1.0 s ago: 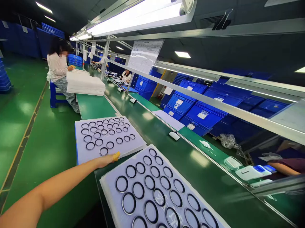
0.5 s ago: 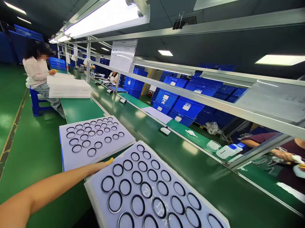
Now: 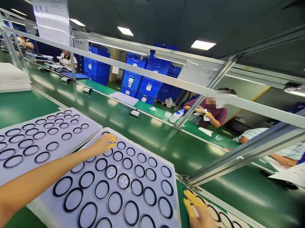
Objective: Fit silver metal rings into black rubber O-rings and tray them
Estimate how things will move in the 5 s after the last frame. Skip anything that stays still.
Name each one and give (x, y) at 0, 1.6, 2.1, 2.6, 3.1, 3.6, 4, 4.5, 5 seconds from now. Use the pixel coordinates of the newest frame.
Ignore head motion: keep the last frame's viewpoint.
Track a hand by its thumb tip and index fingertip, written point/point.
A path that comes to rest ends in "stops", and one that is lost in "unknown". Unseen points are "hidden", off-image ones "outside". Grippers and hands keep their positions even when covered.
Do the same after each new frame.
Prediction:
bunch of silver metal rings: hidden hidden (162, 198) (165, 176) (146, 157) (152, 158) (163, 187) (154, 180) (146, 173)
left hand: (116, 146)/(117, 145) (157, 184)/(156, 193) (156, 185)/(152, 193) (144, 170)/(142, 169) (140, 154)/(139, 151) (140, 150)/(135, 156) (141, 168)/(142, 173) (141, 174)/(143, 181) (134, 162)/(130, 166)

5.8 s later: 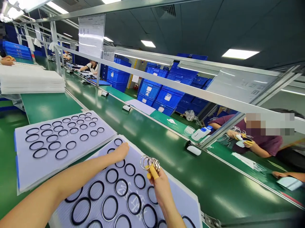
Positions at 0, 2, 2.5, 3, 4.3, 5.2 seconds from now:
bunch of silver metal rings: (150, 164) hidden outside outside outside outside
left hand: (133, 153)/(132, 149) (136, 153)/(135, 153) outside outside outside outside

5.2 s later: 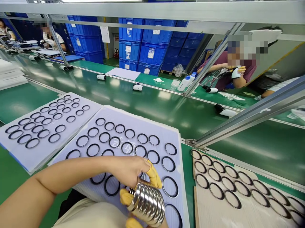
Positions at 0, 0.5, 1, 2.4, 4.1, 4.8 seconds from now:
bunch of silver metal rings: (147, 204) (145, 202) (144, 203) (149, 208) (146, 216) (162, 217)
left hand: (147, 191)/(153, 196) (149, 205)/(148, 195) (155, 193)/(151, 195) (154, 203)/(154, 201) (155, 206)/(158, 204) (167, 201)/(170, 195)

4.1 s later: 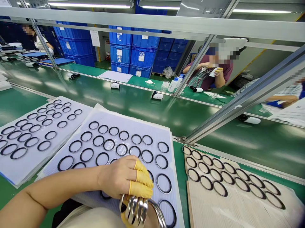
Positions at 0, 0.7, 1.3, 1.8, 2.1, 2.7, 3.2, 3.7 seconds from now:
bunch of silver metal rings: (138, 211) (153, 209) (138, 196) (147, 203) (151, 201) (146, 200) (141, 199) (146, 198)
single silver metal ring: hidden hidden hidden (242, 197) (236, 196) stops
left hand: (146, 201)/(149, 199) (157, 194)/(160, 189) (145, 175)/(159, 183) (154, 185)/(172, 194) (164, 184)/(179, 187) (152, 194)/(173, 197) (144, 194)/(151, 196) (138, 185)/(144, 189)

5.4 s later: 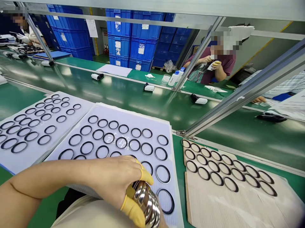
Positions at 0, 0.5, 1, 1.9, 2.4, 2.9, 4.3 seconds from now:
bunch of silver metal rings: (147, 204) (148, 203) (150, 202) (150, 191) (150, 197) (149, 194) (155, 192)
left hand: outside/(147, 199) (150, 165)/(149, 168) (140, 196)/(131, 215) (148, 192)/(134, 196) (139, 189)/(138, 201) (128, 217)/(134, 217) (146, 213)/(139, 218)

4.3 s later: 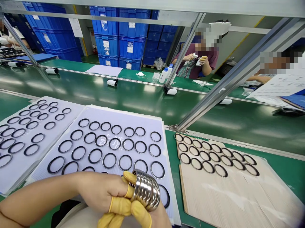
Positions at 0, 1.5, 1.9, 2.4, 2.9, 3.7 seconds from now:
bunch of silver metal rings: (145, 190) (149, 190) (143, 187) (140, 188) (143, 191) (147, 194)
left hand: (136, 213)/(131, 219) (137, 199)/(138, 217) (144, 193)/(135, 203) (133, 188)/(128, 201) (126, 195)/(118, 200) (141, 190)/(125, 202)
right hand: (130, 214)/(123, 181) (155, 187)/(137, 167) (156, 191)/(130, 171) (137, 227)/(121, 208) unknown

